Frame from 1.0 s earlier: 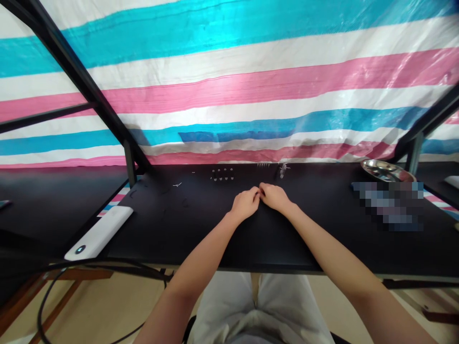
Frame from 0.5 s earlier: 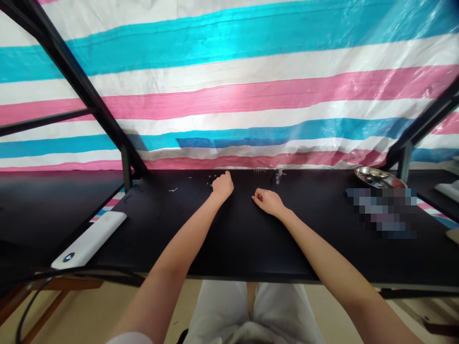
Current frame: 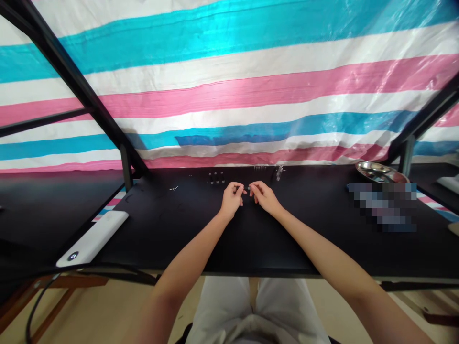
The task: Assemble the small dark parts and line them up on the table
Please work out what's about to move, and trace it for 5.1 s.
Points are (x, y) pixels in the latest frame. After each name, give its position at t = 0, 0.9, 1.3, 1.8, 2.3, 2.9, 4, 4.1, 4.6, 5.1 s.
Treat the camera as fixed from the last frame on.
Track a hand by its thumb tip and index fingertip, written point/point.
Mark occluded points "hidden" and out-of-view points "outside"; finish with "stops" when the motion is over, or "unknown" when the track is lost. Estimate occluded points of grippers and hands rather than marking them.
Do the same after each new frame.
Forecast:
small dark part with silver tip: (245, 191) (251, 189) (248, 190) (248, 197) (277, 181) stops
left hand: (244, 187)/(242, 189) (252, 192)/(250, 190) (247, 187)/(248, 190) (249, 192)/(247, 190) (247, 194)/(249, 193) (250, 197)/(252, 195) (250, 198)/(253, 197) (250, 198)/(253, 197) (240, 192)/(242, 189) (226, 185)/(219, 173)
right hand: (252, 187)/(249, 187) (254, 189)/(252, 188) (252, 193)/(251, 193) (247, 201)/(250, 203) (274, 184)/(275, 186) (272, 181)/(273, 182) (277, 182)/(277, 183) (276, 183)/(277, 183) (276, 189)/(281, 188) (252, 197)/(256, 198)

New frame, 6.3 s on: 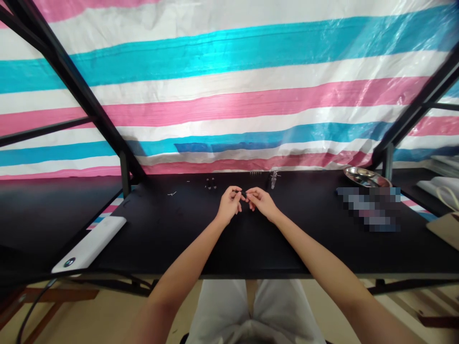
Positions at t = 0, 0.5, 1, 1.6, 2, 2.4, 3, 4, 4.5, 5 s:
left hand: (241, 192)/(240, 191) (244, 194)/(242, 193) (242, 192)/(241, 195) (239, 189)/(241, 201) (238, 188)/(239, 202) (242, 191)/(241, 197) (238, 189)/(237, 199) (248, 202)/(243, 202) (245, 199)/(243, 200) (241, 203)/(240, 204)
right hand: (247, 195)/(247, 194) (251, 191)/(252, 193) (251, 191)/(251, 192) (250, 192)/(250, 193) (251, 193)/(250, 192) (251, 192)/(251, 192) (250, 194)/(249, 192) (247, 205)/(246, 204) (248, 205)/(242, 202) (251, 202)/(249, 199)

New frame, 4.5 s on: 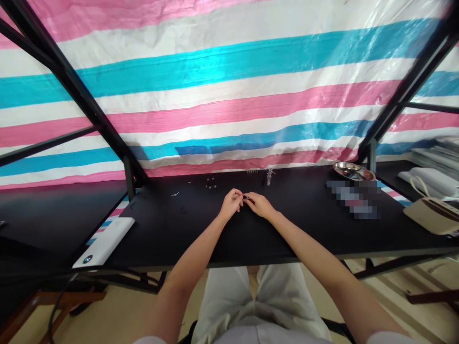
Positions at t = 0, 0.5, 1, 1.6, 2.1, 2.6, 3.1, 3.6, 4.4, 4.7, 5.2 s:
small dark part with silver tip: (244, 196) (248, 195) (267, 182) (266, 183) (268, 186) (268, 187) (268, 184) (268, 184) hidden hidden hidden
small dark part with silver tip: (214, 183) (214, 183) (214, 183) (214, 183) (214, 183) (214, 183) (216, 181) (219, 180) (246, 189) stops
left hand: (243, 196)/(242, 196) (240, 200)/(239, 200) (239, 199)/(239, 200) (239, 198)/(238, 199) (239, 200)/(239, 201) (238, 206)/(241, 207) (216, 180)/(212, 174) (220, 182)/(221, 180) (242, 193)/(241, 190) stops
right hand: (246, 201)/(240, 198) (249, 198)/(247, 196) (265, 183)/(267, 185) (264, 185)/(265, 187) (269, 188)/(267, 187) (267, 188)/(269, 188) (268, 192)/(272, 196) (262, 191)/(267, 197) (253, 188)/(253, 191) stops

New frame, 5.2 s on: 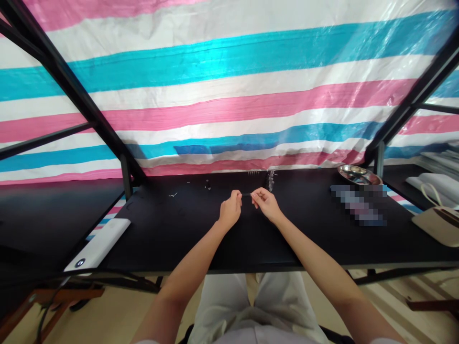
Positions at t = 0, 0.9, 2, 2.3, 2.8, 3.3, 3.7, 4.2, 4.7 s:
left hand: (240, 196)/(242, 197) (241, 191)/(240, 204) (243, 196)/(244, 194) (242, 193)/(243, 195) (239, 191)/(240, 201) (237, 191)/(235, 205) (238, 191)/(236, 204) (236, 190)/(236, 201) (241, 193)/(241, 194)

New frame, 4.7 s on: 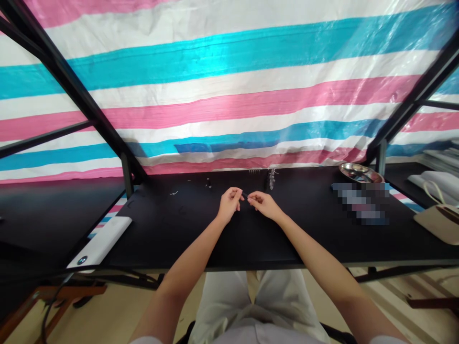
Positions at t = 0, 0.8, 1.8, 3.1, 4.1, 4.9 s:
small dark part with silver tip: (245, 197) (271, 195) (271, 191) (272, 191) hidden hidden
small dark part with silver tip: (209, 183) (209, 183) (209, 183) (209, 183) (262, 201) (275, 194)
left hand: (242, 191)/(242, 192) (251, 200)/(250, 196) (268, 193)/(263, 191) (213, 183)/(211, 185) (260, 199)/(258, 198) (259, 196)/(256, 195)
right hand: (249, 200)/(248, 199) (271, 195)/(270, 194) (272, 193)/(272, 193) (269, 201)/(276, 202) (266, 198)/(265, 197) (276, 197)/(275, 196)

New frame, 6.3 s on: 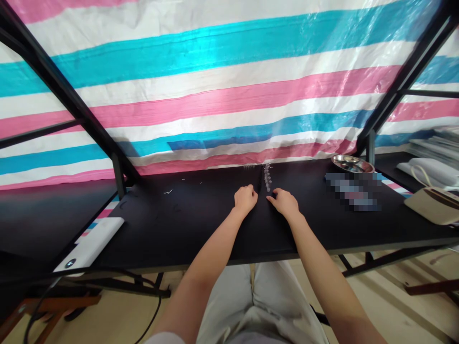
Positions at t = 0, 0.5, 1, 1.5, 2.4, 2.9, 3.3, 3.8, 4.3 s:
left hand: (253, 193)/(254, 195) (258, 189)/(259, 179) (257, 187)/(258, 186) (255, 181)/(253, 181) (252, 179)/(251, 181) (250, 179)/(253, 179) (252, 180)/(254, 180) (258, 183)/(260, 182) (262, 184)/(261, 184)
right hand: (268, 197)/(273, 194) (268, 195)/(272, 193) (267, 190)/(270, 191) (266, 191)/(265, 191) (267, 190)/(263, 187) stops

